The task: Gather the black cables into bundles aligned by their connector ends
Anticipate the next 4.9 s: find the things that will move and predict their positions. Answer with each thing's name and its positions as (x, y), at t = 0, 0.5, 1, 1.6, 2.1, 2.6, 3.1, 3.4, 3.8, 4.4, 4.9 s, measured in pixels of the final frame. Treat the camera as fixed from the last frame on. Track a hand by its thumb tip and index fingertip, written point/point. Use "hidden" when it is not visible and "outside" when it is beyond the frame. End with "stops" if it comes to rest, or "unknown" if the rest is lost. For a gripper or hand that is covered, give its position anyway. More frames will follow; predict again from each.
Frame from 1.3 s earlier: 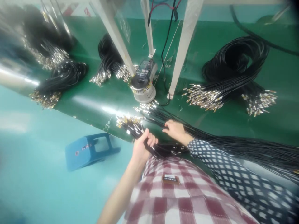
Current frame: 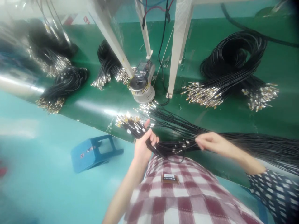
single black cable: (196, 139) (191, 141) (189, 153) (162, 136) (162, 139) (170, 141) (171, 142) (171, 142) (169, 141) (172, 146) (175, 149)
left hand: (152, 131)/(151, 123) (152, 129)/(152, 124) (151, 129)/(151, 127) (155, 131)/(151, 132) (155, 135)/(156, 134) (158, 136)/(158, 130) (158, 135)/(159, 133) (159, 134)/(158, 135) (159, 135)/(159, 132) (161, 135)/(161, 136) (162, 142)/(162, 143)
right hand: (197, 137)/(201, 147) (193, 144)/(191, 152) (193, 156)/(190, 160) (156, 136)/(160, 141) (161, 141)/(161, 148) (169, 142)/(171, 144) (170, 143)/(172, 145) (170, 144)/(173, 146) (168, 140)/(169, 144) (166, 137)/(166, 146) (163, 146)/(165, 145)

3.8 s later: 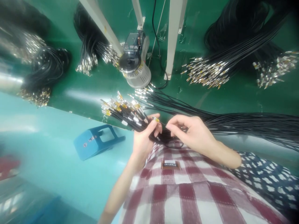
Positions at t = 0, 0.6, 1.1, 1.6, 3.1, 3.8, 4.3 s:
single black cable: (168, 127) (172, 133) (175, 136) (170, 132) (174, 133) (171, 129) (175, 130)
left hand: (157, 121)/(156, 118) (159, 121)/(158, 122) (160, 129)/(161, 130) (160, 128)/(161, 124) (160, 125)/(159, 124) (164, 124)/(161, 126) (164, 123)/(161, 128)
right hand: (168, 126)/(168, 131) (165, 123)/(165, 132) (161, 133)/(164, 132) (165, 133)/(166, 139) (174, 132)/(173, 136) (169, 128)/(169, 138) (172, 124)/(171, 135)

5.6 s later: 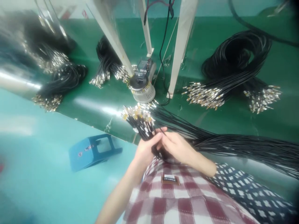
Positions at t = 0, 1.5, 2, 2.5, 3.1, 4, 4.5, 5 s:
bundle of black cables with connectors: (156, 151) (163, 165) (154, 158) (155, 154) (157, 153) (158, 150) stops
single black cable: hidden hidden (159, 125) (166, 126) (179, 144) (182, 147) (169, 139) (163, 131)
left hand: (161, 134)/(162, 131) (153, 141)/(155, 143) (145, 136)/(148, 137) (148, 134)/(148, 133) (153, 131)/(153, 130) (155, 131)/(155, 132) stops

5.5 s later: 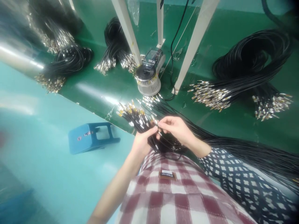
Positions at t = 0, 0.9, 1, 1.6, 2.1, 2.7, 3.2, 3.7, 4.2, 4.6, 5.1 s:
single black cable: (161, 128) (162, 133) (162, 132) (164, 134) (174, 143) (163, 137) (154, 128) hidden hidden hidden hidden
single black cable: hidden hidden hidden hidden hidden hidden hidden hidden (162, 117) (171, 131) (188, 133)
left hand: (158, 128)/(158, 126) (158, 126)/(157, 126) (158, 127)/(158, 125) (159, 129)/(159, 127) (156, 124)/(155, 125) (155, 124)/(155, 124) (149, 121)/(154, 121) (148, 122)/(151, 125) (147, 123)/(145, 130) (161, 122)/(159, 122) (156, 123)/(154, 124)
right hand: (158, 123)/(161, 127) (159, 134)/(162, 139) (158, 131)/(160, 138) (160, 138)/(163, 143) (173, 146)/(174, 146) (162, 133)/(165, 142) (152, 121)/(154, 131) (158, 121)/(157, 128) (162, 119)/(163, 120) (169, 132)/(169, 132) (187, 136)/(185, 135)

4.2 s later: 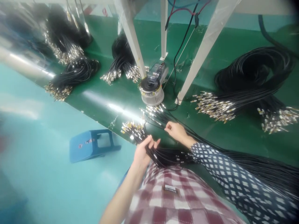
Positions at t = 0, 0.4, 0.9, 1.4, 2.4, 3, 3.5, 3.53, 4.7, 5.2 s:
bundle of black cables with connectors: (158, 157) (163, 157) (163, 157) (160, 161) (158, 158) (163, 161) (161, 161) (161, 160) (161, 158) (164, 163)
single black cable: (166, 128) (177, 145) (195, 148) (165, 143) hidden hidden hidden hidden hidden hidden
single black cable: hidden hidden hidden hidden (164, 130) (182, 153) (187, 157) (183, 155) hidden hidden
single black cable: hidden hidden hidden hidden hidden hidden hidden hidden (193, 155) (172, 151)
left hand: (152, 136)/(150, 143) (166, 135)/(165, 135) (162, 137)/(159, 138) (160, 139)/(161, 136) (153, 139)/(153, 138) (163, 140)/(163, 139) (161, 139)/(161, 139) (161, 139)/(161, 139) (158, 138)/(158, 133) (162, 141)/(160, 142)
right hand: (166, 130)/(167, 131) (175, 146)/(174, 145) (192, 149)/(190, 148) (159, 137)/(162, 151) (163, 133)/(165, 135) (181, 154)/(184, 158) (190, 163)/(191, 165) (188, 161)/(188, 163) (197, 156)/(194, 158) (174, 151)/(179, 158)

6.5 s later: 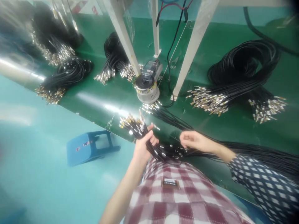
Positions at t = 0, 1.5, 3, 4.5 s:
bundle of black cables with connectors: (157, 152) (161, 153) (159, 154) (162, 157)
single black cable: (180, 140) (191, 151) hidden hidden
single black cable: hidden hidden (176, 123) (188, 159)
left hand: (154, 132)/(154, 128) (158, 135)/(156, 135) (154, 134)/(150, 143) (161, 135)/(159, 136)
right hand: (179, 141)/(182, 144) (191, 150)/(190, 149) (176, 123)/(176, 124) (189, 164)/(189, 162)

